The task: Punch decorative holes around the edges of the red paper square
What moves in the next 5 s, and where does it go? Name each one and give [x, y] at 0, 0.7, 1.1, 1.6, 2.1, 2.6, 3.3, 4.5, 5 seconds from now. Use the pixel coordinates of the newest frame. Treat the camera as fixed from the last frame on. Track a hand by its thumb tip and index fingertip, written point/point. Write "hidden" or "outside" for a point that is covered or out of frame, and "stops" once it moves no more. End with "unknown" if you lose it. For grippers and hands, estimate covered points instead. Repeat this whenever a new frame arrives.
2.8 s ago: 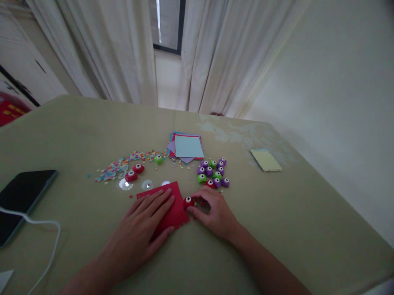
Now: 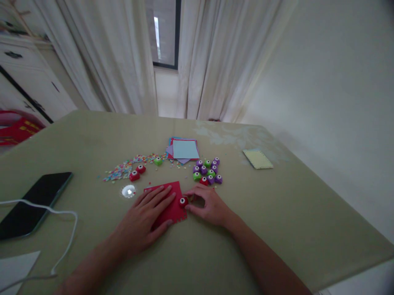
left hand: [169, 219]/[176, 194] [214, 183]/[219, 177] [178, 170]/[185, 171] [182, 173]/[189, 176] [183, 171]/[190, 174] [185, 172]/[193, 176] [186, 173]/[194, 178] [211, 199]/[214, 199] [208, 196]/[211, 201]
right hand: [184, 208]/[183, 197] [188, 212]/[179, 195] [186, 206]/[178, 202] [185, 205]/[178, 202] [185, 206]/[178, 204] stops

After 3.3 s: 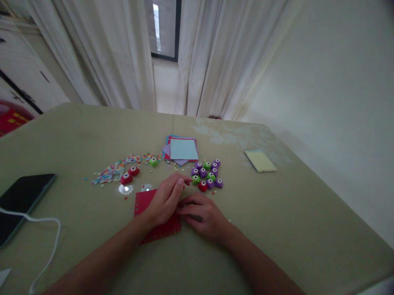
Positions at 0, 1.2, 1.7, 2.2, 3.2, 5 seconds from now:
left hand: [183, 179]/[192, 183] [211, 207]/[214, 206] [207, 204]/[210, 208] [197, 204]/[204, 194] [163, 212]/[168, 192] [200, 191]/[210, 183]

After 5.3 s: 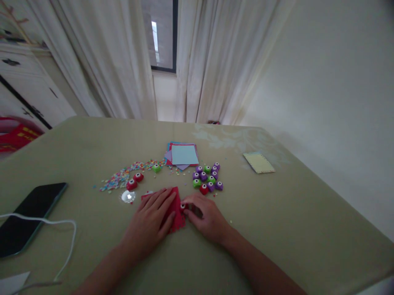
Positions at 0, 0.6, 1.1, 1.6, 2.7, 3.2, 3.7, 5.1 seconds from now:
red paper square: [163, 211] [162, 211] [161, 212] [163, 212] [160, 212] [160, 212] [160, 212] [169, 206]
left hand: [172, 211]/[177, 193] [176, 209]/[182, 192] [185, 189]/[192, 186] [171, 221]/[175, 196] [209, 198]/[219, 192] [203, 204]/[212, 205] [202, 204]/[209, 205] [170, 214]/[177, 211]

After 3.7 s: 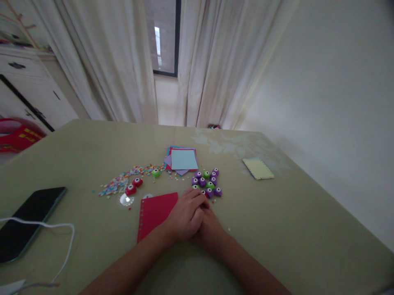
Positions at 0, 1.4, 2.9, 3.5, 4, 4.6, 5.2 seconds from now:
red paper square: [158, 218] [168, 212] [166, 216] [167, 219] [162, 228] [164, 227] [165, 229]
red craft punch: hidden [184, 215] [185, 218] [186, 224] [183, 234] [183, 236] [183, 240]
left hand: [200, 211]/[208, 212] [168, 221]/[176, 218] [168, 221]/[175, 216] [174, 228]/[178, 218] [173, 234]/[182, 224] [168, 235]/[176, 235] [168, 236]/[181, 229]
right hand: [185, 224]/[177, 216] [183, 228]/[180, 210] [178, 232]/[180, 213] [181, 234]/[181, 220] [180, 241]/[181, 233] [180, 242]/[180, 228] [178, 244]/[182, 234]

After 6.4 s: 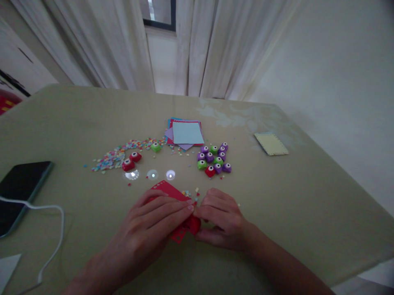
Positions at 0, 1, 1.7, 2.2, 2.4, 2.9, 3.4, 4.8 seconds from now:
red paper square: [172, 210] [175, 208] [173, 204] [176, 215] [174, 213] [165, 211] [187, 247] [189, 248]
red craft punch: [194, 224] [193, 215] [203, 182] [203, 180] [203, 180] [205, 179] [207, 179] [213, 180]
left hand: [175, 217]/[193, 211] [177, 214]/[188, 209] [175, 208]/[183, 203] [181, 231]/[193, 211] [177, 225]/[187, 201] [171, 212]/[173, 188] [190, 269]/[199, 223] [176, 185]/[180, 166]
right hand: [188, 230]/[189, 219] [185, 235]/[189, 218] [201, 188]/[200, 176] [202, 185]/[201, 173] [202, 185]/[198, 173] [205, 184]/[199, 178] [207, 183]/[204, 178] [196, 268]/[189, 236]

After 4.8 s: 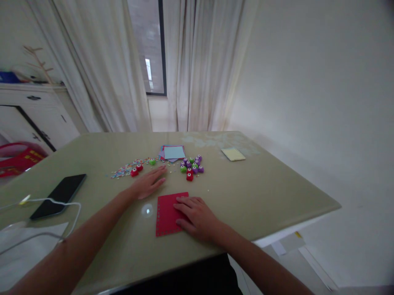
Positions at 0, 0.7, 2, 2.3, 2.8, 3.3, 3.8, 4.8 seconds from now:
red paper square: [172, 213] [166, 201] [164, 197] [164, 202] [164, 204] [164, 203] [164, 198] [165, 196]
red craft punch: [135, 172] hidden [181, 183] [185, 185] [183, 189] [183, 188] [180, 191] [179, 190]
left hand: [165, 180]/[168, 171] [143, 166]/[138, 160] [168, 187]/[171, 179] [167, 200]/[166, 184] [165, 205]/[167, 188] [167, 203]/[168, 187] [167, 197]/[167, 183] [167, 194]/[168, 182]
right hand: [176, 223]/[173, 208] [169, 210]/[166, 197] [176, 182]/[175, 174] [183, 187]/[180, 180] [183, 190]/[179, 185] [183, 189]/[180, 185] [181, 190]/[177, 187] [179, 189]/[175, 185]

